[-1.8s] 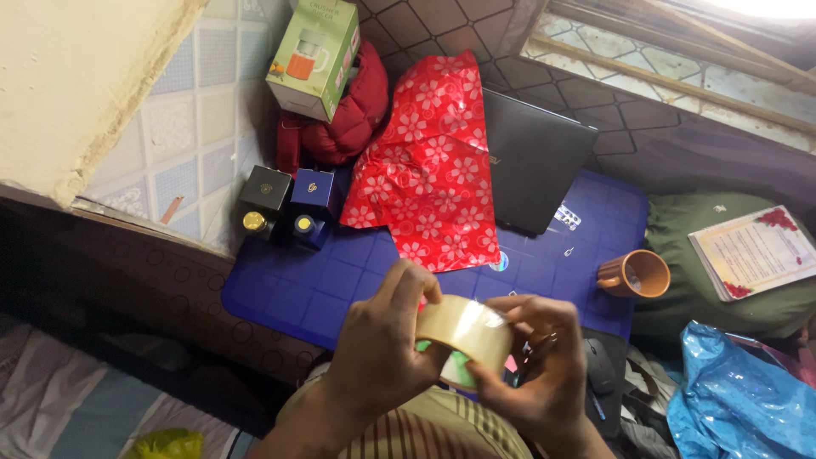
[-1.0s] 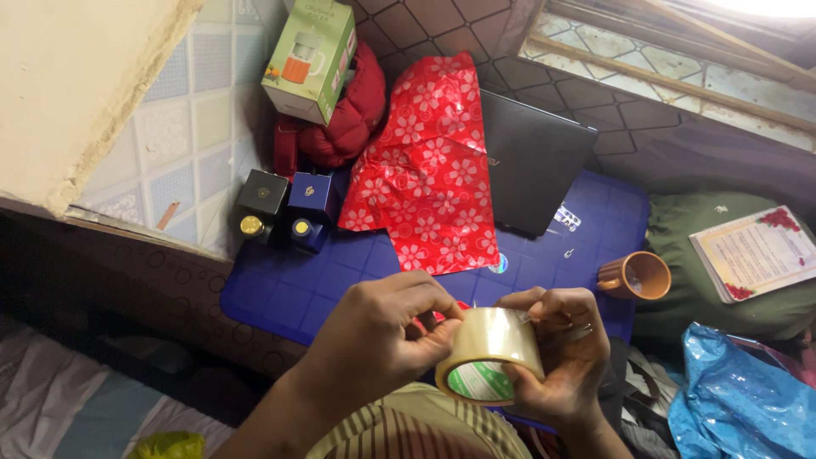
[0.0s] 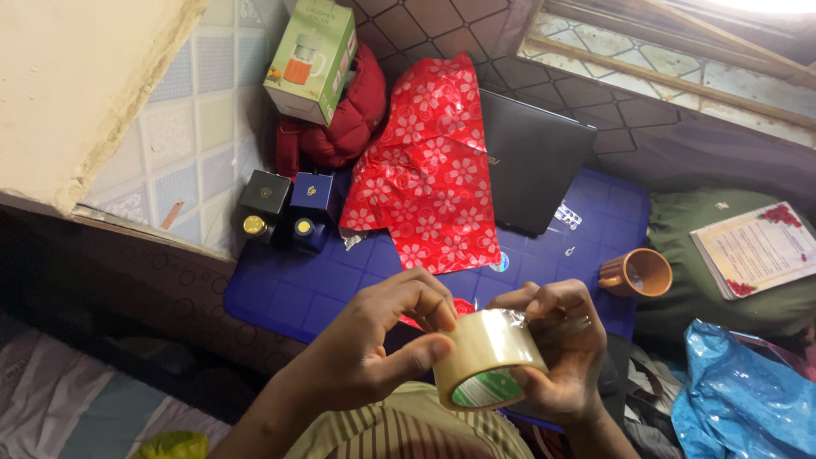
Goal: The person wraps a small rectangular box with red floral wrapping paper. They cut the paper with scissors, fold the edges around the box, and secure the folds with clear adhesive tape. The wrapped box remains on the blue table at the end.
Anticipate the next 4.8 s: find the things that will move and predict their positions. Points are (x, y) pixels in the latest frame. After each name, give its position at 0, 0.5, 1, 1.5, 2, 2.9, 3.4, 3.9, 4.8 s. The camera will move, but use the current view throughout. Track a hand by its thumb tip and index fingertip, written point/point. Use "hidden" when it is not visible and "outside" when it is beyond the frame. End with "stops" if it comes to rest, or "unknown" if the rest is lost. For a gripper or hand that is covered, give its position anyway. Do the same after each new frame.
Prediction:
roll of clear adhesive tape: (488, 360) (491, 356) (476, 334) (470, 334) (460, 340) (479, 323) (469, 329) (461, 316) (478, 309)
left hand: (448, 347)/(440, 332) (453, 335)/(458, 316) (445, 306)/(441, 300) (433, 315)/(424, 301) (424, 321)/(419, 302) (442, 302)/(440, 297) (422, 315)/(424, 302) (421, 307)/(421, 305) (433, 304)/(428, 304)
right hand: (518, 371)/(533, 309) (519, 369)/(541, 308) (488, 340)/(520, 289) (483, 340)/(507, 291) (468, 349)/(491, 294) (490, 327)/(520, 282) (466, 341)/(503, 284) (458, 328)/(493, 280) (474, 315)/(524, 272)

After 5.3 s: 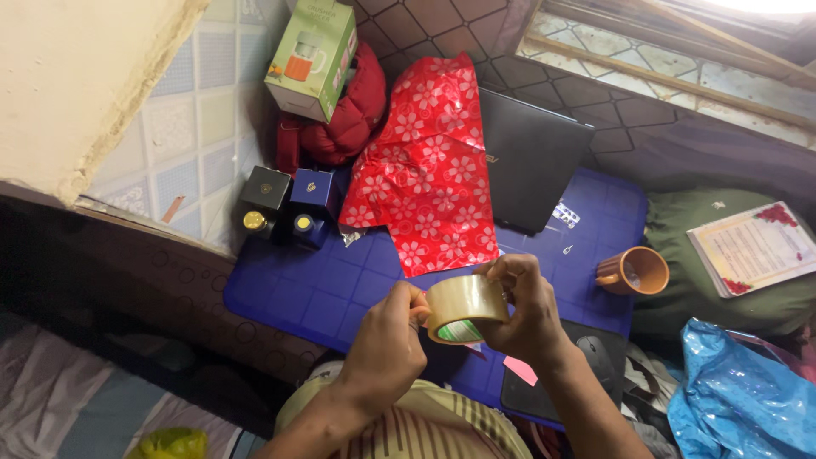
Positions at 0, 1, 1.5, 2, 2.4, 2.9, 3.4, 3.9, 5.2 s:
roll of clear adhesive tape: (465, 309) (479, 294) (472, 296) (465, 302) (471, 296) (480, 289) (474, 298) (488, 304) (467, 321)
left hand: (411, 317)/(420, 305) (438, 302)/(436, 299) (432, 310)/(424, 305) (420, 313)/(417, 310) (427, 306)/(426, 293) (439, 302)/(439, 305) (445, 302)/(444, 310) (436, 282)/(447, 292) (456, 295)/(453, 293)
right hand: (462, 305)/(499, 271) (481, 287)/(529, 256) (469, 291)/(514, 259) (460, 300)/(501, 264) (473, 282)/(510, 255) (487, 274)/(525, 250) (477, 289)/(510, 266) (478, 312)/(522, 279) (461, 331)/(458, 283)

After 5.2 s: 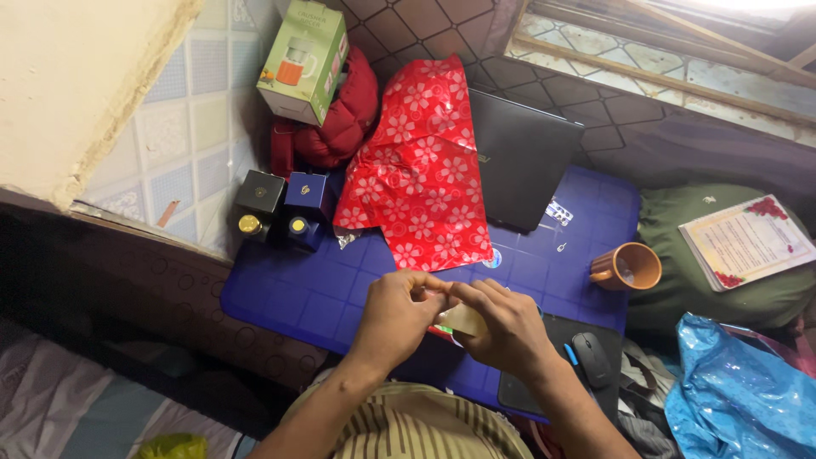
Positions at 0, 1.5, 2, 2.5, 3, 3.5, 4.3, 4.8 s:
roll of clear adhesive tape: (462, 319) (421, 228) (414, 219) (429, 209) (428, 212) (439, 218) (449, 222) (450, 223)
blue-handled scissors: hidden (490, 240) (492, 217) (502, 245) (495, 253) (505, 254) (509, 271) (505, 261)
left hand: (451, 294)/(448, 291) (423, 200)/(417, 195) (428, 188)/(424, 180) (437, 172)/(431, 167) (441, 180)/(433, 170) (451, 190)/(445, 184) (467, 194)/(458, 185) (467, 197)/(460, 187)
right hand: (457, 329)/(452, 282) (494, 251)/(502, 242) (502, 236)/(495, 216) (530, 244)/(507, 229) (518, 237)/(524, 208) (537, 252)/(524, 234) (528, 271)/(518, 255) (537, 250)/(531, 235)

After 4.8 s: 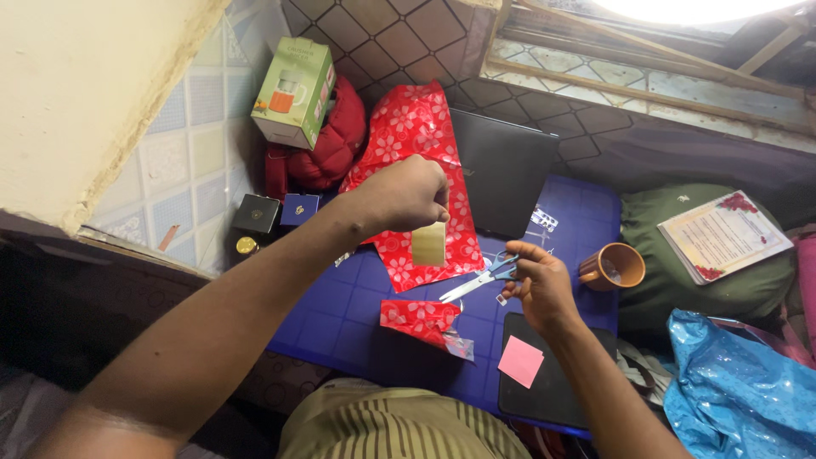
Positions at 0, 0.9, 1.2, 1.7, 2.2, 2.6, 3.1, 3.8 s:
roll of clear adhesive tape: (428, 244) (432, 271) (437, 278) (440, 288) (441, 282) (439, 265) (441, 266) (438, 271)
blue-handled scissors: (487, 277) (505, 248) (512, 240) (503, 245) (513, 254) (505, 261) (489, 246) (472, 254)
left hand: (442, 218)/(435, 209) (448, 247)/(444, 238) (457, 257)/(449, 247) (445, 259)/(446, 253) (456, 262)/(456, 255) (452, 241)/(453, 238) (456, 241)/(456, 235) (449, 248)/(449, 244)
right hand: (516, 264)/(509, 250) (543, 250)/(533, 234) (538, 256)/(534, 237) (521, 256)/(527, 236) (534, 277)/(545, 254) (535, 290)/(543, 258) (517, 272)/(528, 243) (493, 268)/(500, 258)

